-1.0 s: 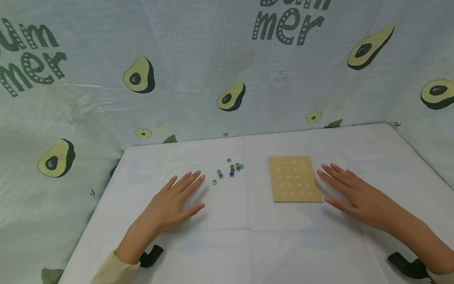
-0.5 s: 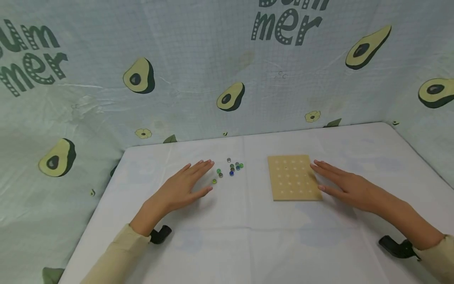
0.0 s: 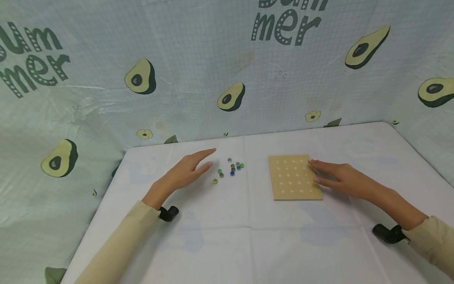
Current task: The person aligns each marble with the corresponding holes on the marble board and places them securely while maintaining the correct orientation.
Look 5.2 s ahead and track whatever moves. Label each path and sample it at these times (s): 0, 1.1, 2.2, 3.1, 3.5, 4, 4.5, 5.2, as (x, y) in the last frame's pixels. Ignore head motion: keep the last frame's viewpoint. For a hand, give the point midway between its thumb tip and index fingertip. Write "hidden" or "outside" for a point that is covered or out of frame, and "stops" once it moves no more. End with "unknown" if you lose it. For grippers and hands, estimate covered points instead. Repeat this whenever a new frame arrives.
clear glass marble: (230, 160) (230, 160) (230, 160) (230, 158) (235, 151) (249, 154) (260, 158) (264, 160)
left hand: (212, 158) (227, 155) (227, 161) (227, 158) (231, 153) (245, 156) (257, 158) (261, 160)

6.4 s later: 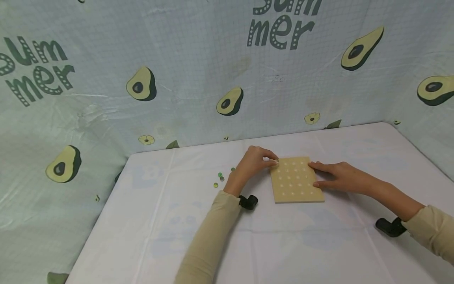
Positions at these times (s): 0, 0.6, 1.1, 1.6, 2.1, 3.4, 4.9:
green glass marble: (220, 174) (220, 174) (220, 174) (220, 174) hidden (220, 174) (226, 166)
left hand: (275, 161) (276, 163) (276, 164) (250, 162) (221, 171) (216, 175) (223, 168)

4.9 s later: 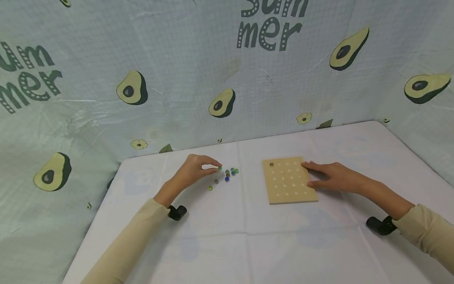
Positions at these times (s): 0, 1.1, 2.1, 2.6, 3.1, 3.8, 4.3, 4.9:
green glass marble: (220, 168) (239, 166) (244, 166) (250, 165) (254, 164) (257, 164) (260, 163) (265, 163)
left hand: (216, 170) (236, 168) (241, 168) (247, 167) (251, 166) (254, 165) (257, 165) (263, 164)

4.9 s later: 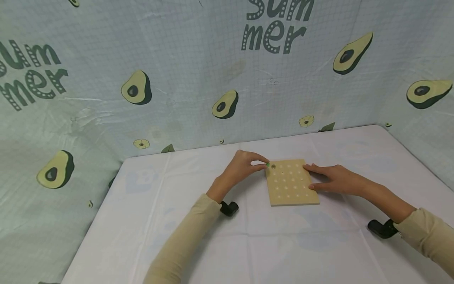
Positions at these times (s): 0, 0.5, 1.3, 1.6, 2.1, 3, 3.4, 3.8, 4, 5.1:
green glass marble: (267, 165) (277, 162) (282, 164) stops
left hand: (265, 165) (275, 162) (280, 164) (280, 165) (267, 161) (225, 171) (212, 180) (210, 189) stops

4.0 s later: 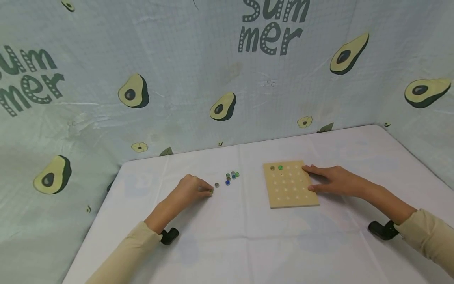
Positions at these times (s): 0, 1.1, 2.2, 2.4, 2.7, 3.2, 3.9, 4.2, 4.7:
yellow glass marble: (211, 192) (211, 193) (214, 182) (216, 182) (218, 182) (221, 181) (227, 178) (230, 177) (238, 173)
left hand: (209, 193) (208, 195) (213, 183) (215, 183) (217, 183) (220, 182) (225, 179) (229, 179) (237, 175)

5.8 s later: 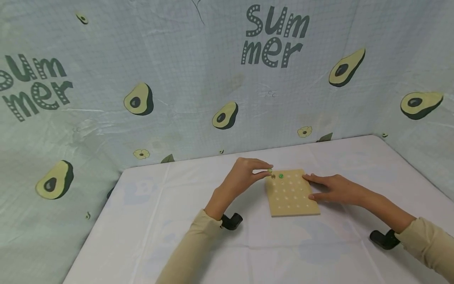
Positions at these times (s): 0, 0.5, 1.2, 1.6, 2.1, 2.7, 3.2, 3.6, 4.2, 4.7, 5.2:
yellow glass marble: (270, 170) (282, 168) (289, 172) stops
left hand: (268, 171) (280, 169) (287, 173) (287, 174) (282, 171) (239, 173) (217, 189) (214, 194) (215, 193) (215, 193) (219, 190)

